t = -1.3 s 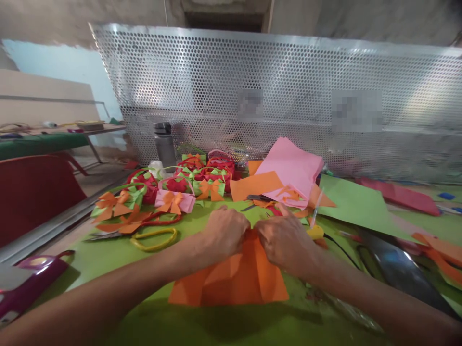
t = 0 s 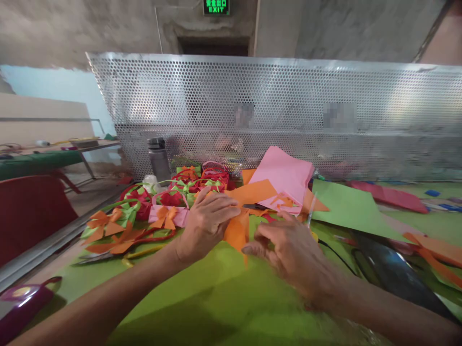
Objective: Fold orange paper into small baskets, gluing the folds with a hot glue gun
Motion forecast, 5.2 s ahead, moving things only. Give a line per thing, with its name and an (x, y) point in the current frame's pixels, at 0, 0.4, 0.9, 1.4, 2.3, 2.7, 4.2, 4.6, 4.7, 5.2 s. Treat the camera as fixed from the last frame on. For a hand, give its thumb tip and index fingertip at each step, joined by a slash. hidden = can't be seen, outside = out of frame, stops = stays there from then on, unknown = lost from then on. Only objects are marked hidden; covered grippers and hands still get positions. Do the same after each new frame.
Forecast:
orange paper sheet for a basket: (237, 231) (239, 241) (247, 250) (252, 249) (259, 271) (259, 277) (256, 240) (253, 225) (251, 224) (251, 239)
left hand: (232, 212)/(240, 214) (225, 229)/(247, 242) (242, 239)/(249, 258) (245, 275)/(240, 269) (256, 275)/(238, 274) (257, 268)/(240, 273) (242, 253)/(243, 255) (248, 267)/(242, 273) (248, 266)/(240, 277) (236, 274)/(238, 282)
right hand: (249, 238)/(264, 249) (254, 216)/(250, 210) (250, 236)/(242, 224) (256, 229)/(260, 233) (258, 259)/(276, 269) (263, 275)/(279, 273) (271, 253)/(270, 263) (260, 249)/(266, 265) (261, 251)/(266, 264) (260, 266)/(269, 280)

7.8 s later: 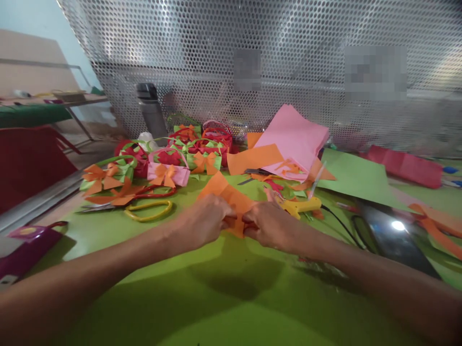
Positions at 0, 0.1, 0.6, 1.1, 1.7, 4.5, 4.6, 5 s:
left hand: (222, 221)/(230, 231) (224, 224)/(230, 235) (229, 228)/(230, 236) (229, 233)/(228, 242) (226, 232)/(226, 237) unknown
right hand: (252, 229)/(257, 238) (252, 229)/(257, 238) (251, 237)/(256, 245) (257, 233)/(257, 241) (247, 240)/(251, 239) (254, 241)/(258, 241) stops

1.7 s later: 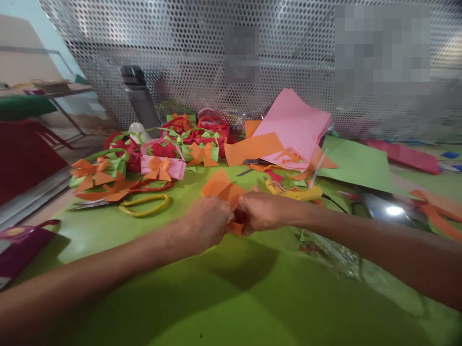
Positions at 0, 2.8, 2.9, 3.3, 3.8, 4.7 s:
right hand: (247, 232)/(251, 231) (254, 233)/(259, 233) (253, 232)/(256, 232) (252, 234)/(258, 232) (251, 236)/(257, 232) (250, 235)/(255, 241)

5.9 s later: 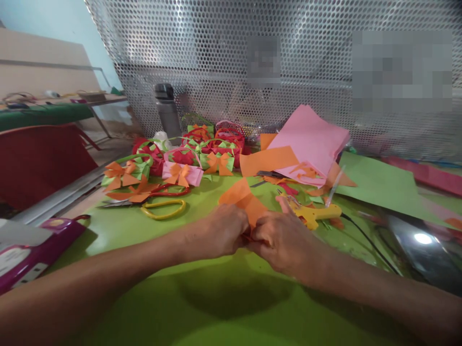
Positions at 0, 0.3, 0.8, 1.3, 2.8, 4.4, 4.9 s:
orange paper sheet for a basket: (245, 205) (246, 204) (250, 208) (249, 213) (248, 214) (229, 227) (226, 225)
left hand: (246, 240)/(243, 248) (239, 238)/(241, 250) (242, 238)/(250, 254) (241, 232)/(247, 246) (239, 235)/(245, 247) unknown
right hand: (245, 242)/(260, 256) (246, 240)/(258, 254) (256, 242)/(261, 259) (256, 239)/(264, 255) (255, 249)/(256, 247) (241, 261)/(251, 262) (282, 201)/(276, 198)

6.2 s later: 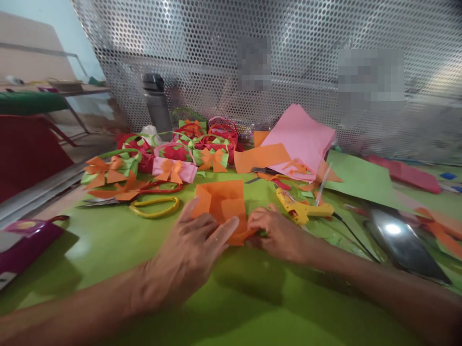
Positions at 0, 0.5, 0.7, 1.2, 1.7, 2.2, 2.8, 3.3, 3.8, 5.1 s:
orange paper sheet for a basket: (224, 210) (224, 206) (227, 208) (231, 205) (232, 205) (231, 205) (231, 205) (232, 209) stops
left hand: (224, 238)/(236, 223) (230, 250)/(239, 237) (241, 269)/(235, 252) (241, 281)/(238, 243) (246, 278)/(240, 244) (246, 278)/(240, 247) (244, 273)/(244, 243) (243, 284)/(240, 257) (245, 287)/(242, 259) (255, 312)/(250, 260)
right hand: (249, 239)/(252, 247) (246, 231)/(252, 241) (247, 229)/(255, 239) (252, 231)/(254, 237) (261, 233)/(268, 241) (256, 241)/(256, 244) (252, 239)/(246, 236) (250, 231)/(247, 239) (247, 230)/(247, 238) (253, 226)/(254, 232)

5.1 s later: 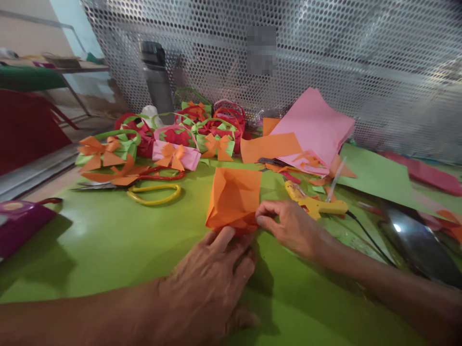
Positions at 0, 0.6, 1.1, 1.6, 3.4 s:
orange paper sheet for a basket: (235, 201) (235, 202) (235, 202) (234, 201) (226, 205)
left hand: (260, 313)/(255, 255) (263, 322)/(253, 260) (261, 320)/(256, 258) (256, 304)/(254, 245) (239, 265)/(236, 250)
right hand: (259, 220)/(260, 227) (261, 224)/(262, 225) (256, 222)/(262, 228) (256, 225)/(263, 227) (256, 229)/(255, 239)

